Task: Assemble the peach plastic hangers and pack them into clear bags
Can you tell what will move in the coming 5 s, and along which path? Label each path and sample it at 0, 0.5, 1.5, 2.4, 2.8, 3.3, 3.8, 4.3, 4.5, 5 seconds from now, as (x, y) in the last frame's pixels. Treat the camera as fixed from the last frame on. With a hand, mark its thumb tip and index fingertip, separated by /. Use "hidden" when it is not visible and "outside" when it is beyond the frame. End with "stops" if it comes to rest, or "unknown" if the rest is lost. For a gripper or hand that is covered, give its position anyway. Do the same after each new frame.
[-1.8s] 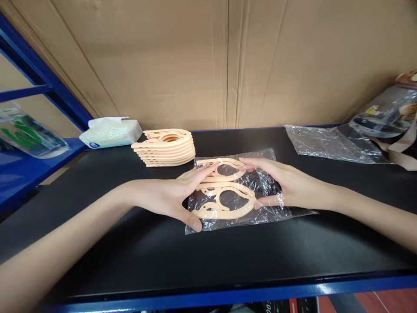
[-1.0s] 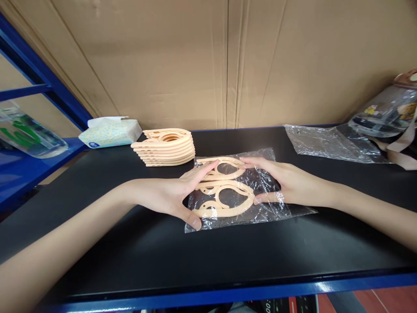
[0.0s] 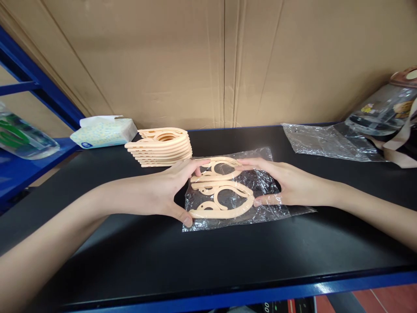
clear plastic bag with hangers: (235, 192) (235, 192) (237, 192) (237, 192) (237, 192) (237, 192) (237, 192) (237, 192) (237, 192) (244, 194)
peach folding hanger: (162, 134) (162, 134) (162, 134) (165, 127) (236, 191) (238, 180) (239, 174) (246, 177) (252, 172) (296, 157)
left hand: (196, 225)/(214, 162) (195, 227)/(213, 165) (167, 138)/(163, 110) (178, 149)/(165, 111) (244, 233)/(230, 165) (228, 209)/(224, 152) (226, 196)/(221, 153) (238, 203)/(226, 159) (233, 197)/(226, 152) (212, 174)/(217, 158)
right hand: (255, 206)/(235, 160) (256, 206)/(236, 162) (268, 200)/(245, 152) (266, 199)/(244, 156) (269, 170)/(258, 172) (255, 178)/(272, 190) (256, 182)/(252, 166) (252, 204)/(244, 144) (262, 192)/(251, 144) (294, 158)/(289, 142)

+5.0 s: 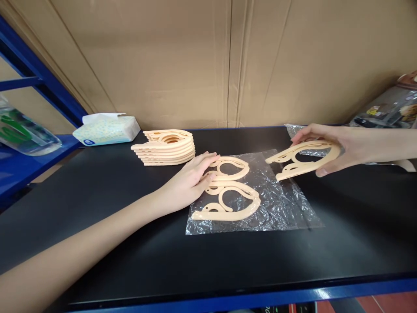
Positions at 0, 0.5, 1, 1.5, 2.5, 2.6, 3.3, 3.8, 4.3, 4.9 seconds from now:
clear plastic bag with hangers: (248, 195) (252, 198) (258, 202) (261, 204) stops
peach folding hanger: (304, 158) (277, 166) (265, 168) (253, 172) (236, 176) stops
left hand: (217, 174)/(221, 158) (219, 180)/(223, 162) (204, 173)/(222, 164) (203, 167)/(215, 165) (208, 172)/(216, 170) (210, 172)/(217, 169) (204, 167)/(219, 166) (203, 166)/(217, 166) (224, 190)/(228, 166) (223, 191)/(228, 168)
right hand: (301, 159)/(295, 143) (283, 183)/(274, 153) (273, 187)/(261, 142) (275, 183)/(266, 135) (256, 184)/(252, 144) (257, 185)/(252, 144) (260, 181)/(252, 147) stops

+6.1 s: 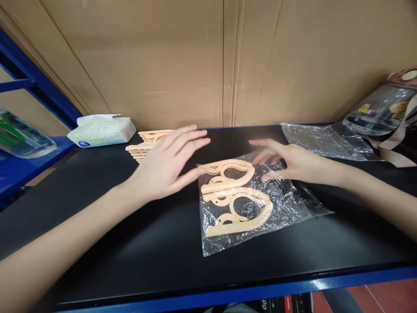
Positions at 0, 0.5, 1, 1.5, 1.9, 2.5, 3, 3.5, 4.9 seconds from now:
peach folding hanger: (156, 136) (163, 138) (163, 139) (189, 161) (226, 196) (230, 169) (235, 168) (237, 172) (237, 177)
left hand: (205, 169)/(211, 142) (177, 144)/(171, 126) (178, 147)/(171, 132) (208, 188)/(198, 141) (243, 232)/(229, 173) (216, 183)/(222, 146) (211, 177)/(224, 146) (203, 170)/(223, 151) (211, 185)/(227, 153)
right hand: (261, 181)/(248, 144) (265, 182)/(250, 146) (262, 179)/(250, 147) (275, 149)/(261, 144) (247, 210)/(259, 216) (256, 172)/(260, 184) (258, 174)/(263, 182) (253, 174)/(261, 186) (255, 173)/(248, 180)

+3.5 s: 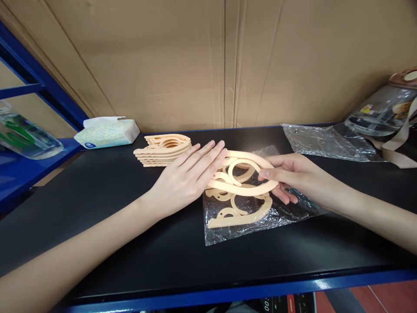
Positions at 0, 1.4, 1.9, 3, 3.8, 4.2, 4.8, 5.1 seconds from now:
clear plastic bag with hangers: (255, 200) (255, 200) (255, 200) (257, 195) (251, 187) stops
peach folding hanger: (240, 173) (239, 177) (240, 175) hidden (267, 191) (242, 194) (237, 194) (236, 195)
left hand: (206, 171)/(225, 152) (214, 185)/(229, 154) (224, 193)/(229, 152) (222, 239)/(233, 170) (203, 209)/(225, 164) (205, 210)/(223, 161) stops
right hand: (255, 174)/(263, 186) (256, 174)/(250, 181) (257, 171)/(251, 174) unknown

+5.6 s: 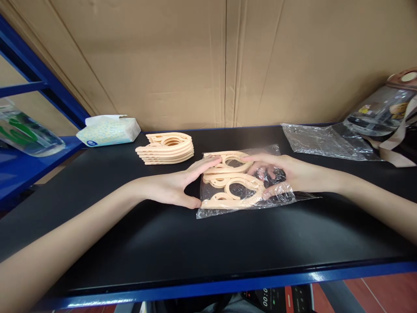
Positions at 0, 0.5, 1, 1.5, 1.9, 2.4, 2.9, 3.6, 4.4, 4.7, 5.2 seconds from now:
peach folding hanger: (169, 139) (169, 139) (170, 140) (207, 158) (241, 176) (242, 166) (244, 171) (252, 181) (247, 175) (249, 177) (257, 187)
left hand: (202, 201)/(225, 160) (180, 144)/(175, 120) (180, 153)/(172, 136) (220, 183)/(203, 139) (236, 205)/(230, 145) (228, 190)/(218, 145) (232, 192)/(222, 154) (242, 201)/(233, 160) (235, 195)/(230, 154) (238, 196)/(232, 156) (245, 210)/(239, 165)
right hand: (263, 198)/(239, 163) (267, 178)/(250, 145) (276, 161)/(257, 141) (267, 161)/(255, 159) (260, 179)/(268, 188) (261, 172)/(258, 164) (255, 192)/(246, 143) (258, 165)/(251, 172) (279, 135)/(282, 159) (264, 159)/(252, 151) (254, 168)/(266, 173)

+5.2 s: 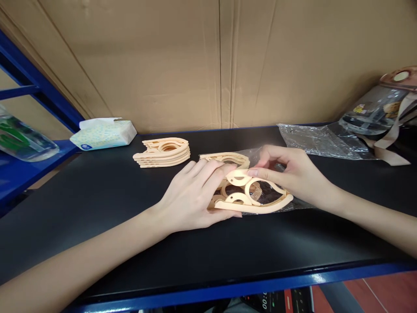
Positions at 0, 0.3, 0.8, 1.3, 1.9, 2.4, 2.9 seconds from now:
clear plastic bag with hangers: (248, 186) (248, 186) (248, 186) (246, 185) (245, 185) (240, 185) (239, 186)
peach folding hanger: (253, 191) (246, 182) (241, 174) (289, 127) (291, 166) (243, 176) (239, 177)
left hand: (242, 214)/(235, 168) (237, 204)/(229, 162) (233, 197)/(222, 157) (225, 195)/(219, 149) (224, 196)/(222, 155) (224, 193)/(224, 158) (225, 194)/(226, 162)
right hand: (249, 172)/(262, 176) (273, 138)/(271, 157) (251, 196)/(240, 157) (288, 142)/(291, 105) (300, 176)/(286, 148) (257, 192)/(247, 141) (254, 190)/(239, 147)

